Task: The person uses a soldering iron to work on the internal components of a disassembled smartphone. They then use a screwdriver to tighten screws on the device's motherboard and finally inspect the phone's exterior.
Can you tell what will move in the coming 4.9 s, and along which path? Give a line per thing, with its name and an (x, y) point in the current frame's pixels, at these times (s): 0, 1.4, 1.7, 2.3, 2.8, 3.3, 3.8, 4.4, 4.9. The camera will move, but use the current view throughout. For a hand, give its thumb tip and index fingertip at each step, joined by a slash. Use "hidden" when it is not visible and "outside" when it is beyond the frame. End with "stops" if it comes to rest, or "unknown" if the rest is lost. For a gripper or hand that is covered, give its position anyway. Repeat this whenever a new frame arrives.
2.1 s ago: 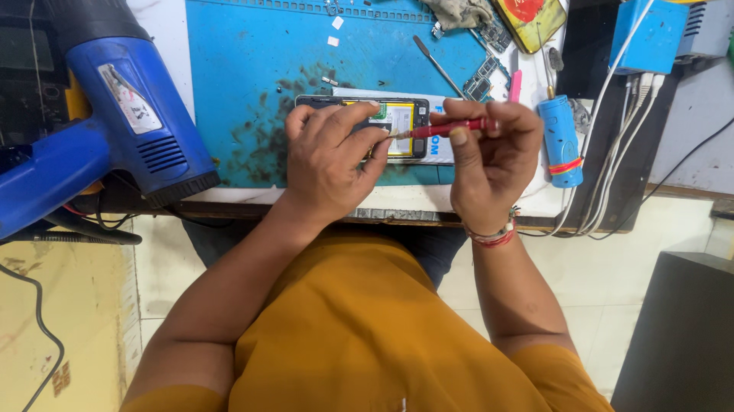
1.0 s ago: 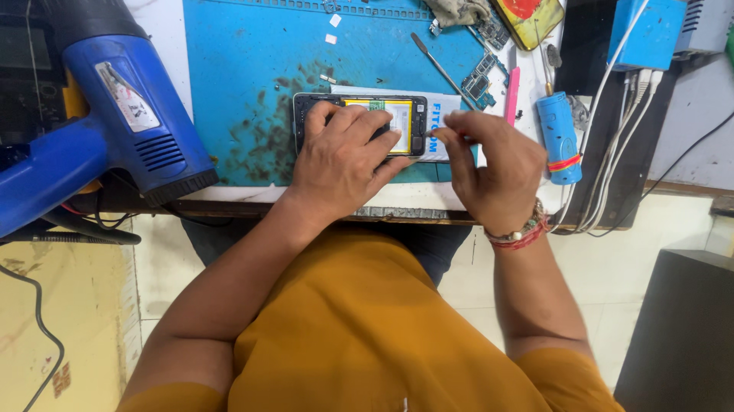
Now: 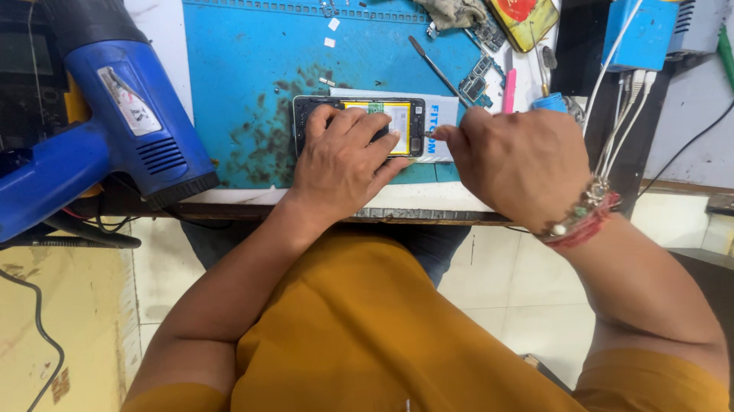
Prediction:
red precision screwdriver: (445, 134) (449, 103) (441, 113) (478, 126) (406, 139) (394, 139) (524, 96) (447, 140) (442, 145)
left hand: (403, 164)/(393, 137) (383, 138)/(371, 119) (386, 140)/(374, 125) (380, 137)/(374, 135) (382, 141)/(381, 135) (381, 147)/(380, 147) stops
right hand: (445, 135)/(483, 150) (476, 96)/(472, 76) (468, 104)/(469, 85) (506, 112)/(523, 68) (393, 146)/(409, 102) (392, 150)/(396, 119) (517, 75)/(529, 54) (467, 151)/(505, 125) (451, 159)/(490, 135)

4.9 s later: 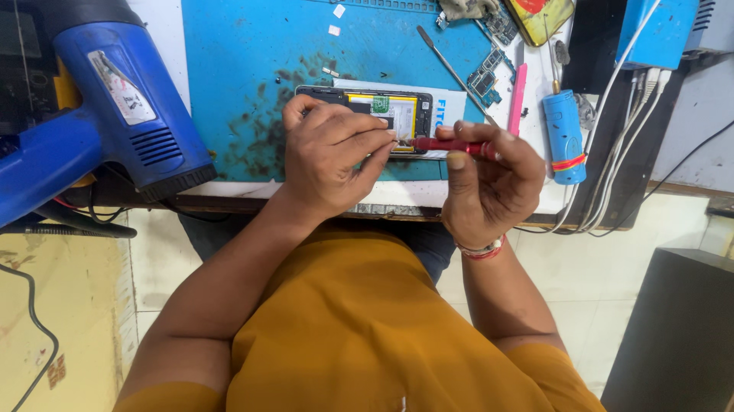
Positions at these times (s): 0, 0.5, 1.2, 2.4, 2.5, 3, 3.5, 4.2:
light green smartphone: (364, 121) (364, 119) (363, 120) (363, 120) (360, 121) (362, 119) (363, 123) (377, 136)
red precision screwdriver: (452, 145) (478, 139) (445, 155) (450, 155) (445, 157) (519, 35) stops
blue cylindrical electric tool with red band: (564, 137) (564, 137) (564, 137) (564, 137) (564, 137) (589, 144) (601, 148) (478, 187)
left hand: (390, 143)/(388, 139) (410, 164)/(397, 127) (406, 161)/(397, 133) (406, 160)/(398, 132) (405, 160)/(397, 132) (406, 157)/(397, 135) (380, 165)/(360, 101) (394, 169)/(369, 107)
right hand: (457, 158)/(501, 134) (493, 149)/(527, 121) (451, 154)/(468, 142) (442, 158)/(479, 165) (440, 155)/(482, 167) (514, 111)/(540, 87) (566, 147)/(596, 132) (451, 181)/(479, 163)

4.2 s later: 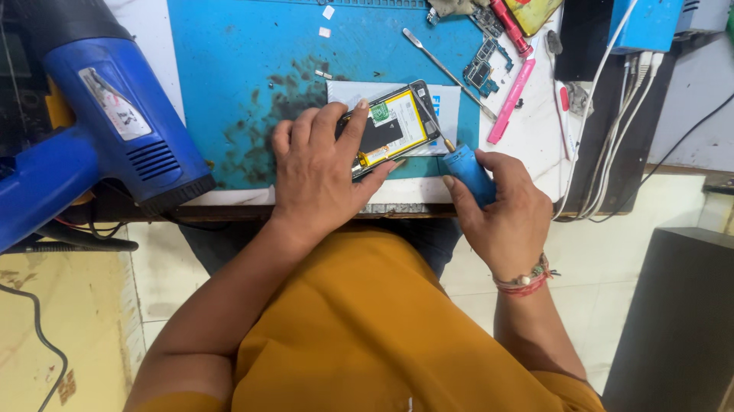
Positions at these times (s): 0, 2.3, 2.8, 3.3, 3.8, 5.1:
light green smartphone: (373, 135) (381, 126) (367, 85) (361, 131) (376, 150) (410, 195)
blue cylindrical electric tool with red band: (476, 183) hidden hidden (557, 91) stops
left hand: (391, 167)/(363, 107) (379, 154)/(363, 122) (351, 87)/(367, 80) (346, 149)/(347, 133) (358, 167)/(357, 152) (401, 193)/(415, 176)

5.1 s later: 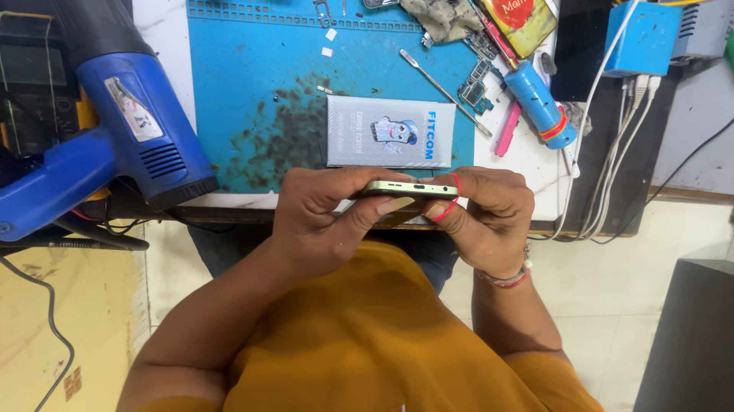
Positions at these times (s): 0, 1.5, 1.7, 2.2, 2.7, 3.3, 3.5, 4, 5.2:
light green smartphone: (401, 203) (355, 170) (371, 176) (355, 200) (338, 169) (347, 225) (363, 165) (419, 174) (412, 201)
pink rubber band: (450, 199) (506, 137) (496, 160) (386, 174) (350, 112) (393, 210) (363, 108) (383, 211) (400, 220)
left hand: (391, 199)/(405, 184) (336, 140)/(349, 121) (362, 151)/(372, 133) (374, 191)/(392, 179) (336, 123)/(354, 122) (376, 214)/(374, 205) (360, 125)/(372, 117) (368, 176)/(367, 142) (393, 204)/(407, 183)
right hand: (426, 207)/(430, 183) (667, 189)/(658, 138) (653, 195)/(584, 101) (472, 117)/(414, 81) (473, 193)/(450, 198) (406, 190)/(399, 175) (426, 148)/(411, 136) (441, 167)/(446, 150) (437, 214)/(436, 182)

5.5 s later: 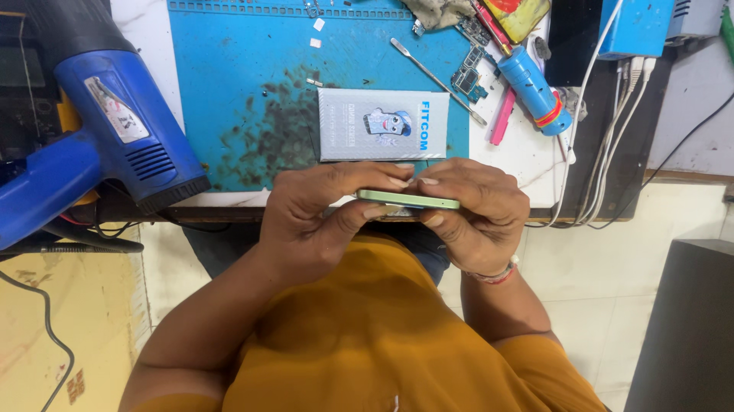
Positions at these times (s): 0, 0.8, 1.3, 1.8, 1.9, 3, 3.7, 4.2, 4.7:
light green smartphone: (405, 203) (408, 211) (407, 200) (405, 197) (404, 197) (405, 143) (299, 152) (316, 168) (345, 188)
pink rubber band: hidden hidden hidden hidden hidden hidden (325, 217) (331, 241) (357, 262)
left hand: (380, 204)/(392, 185) (382, 209)/(397, 193) (397, 213)/(403, 183) (396, 211)/(398, 177) (397, 211)/(399, 177) (399, 153)/(399, 113) (281, 126)/(289, 112) (287, 122)/(308, 120) (324, 147)/(342, 137)
right hand: (424, 219)/(424, 181) (425, 223)/(427, 190) (446, 196)/(430, 175) (441, 187)/(419, 172) (442, 189)/(421, 173) (450, 148)/(433, 126) unknown

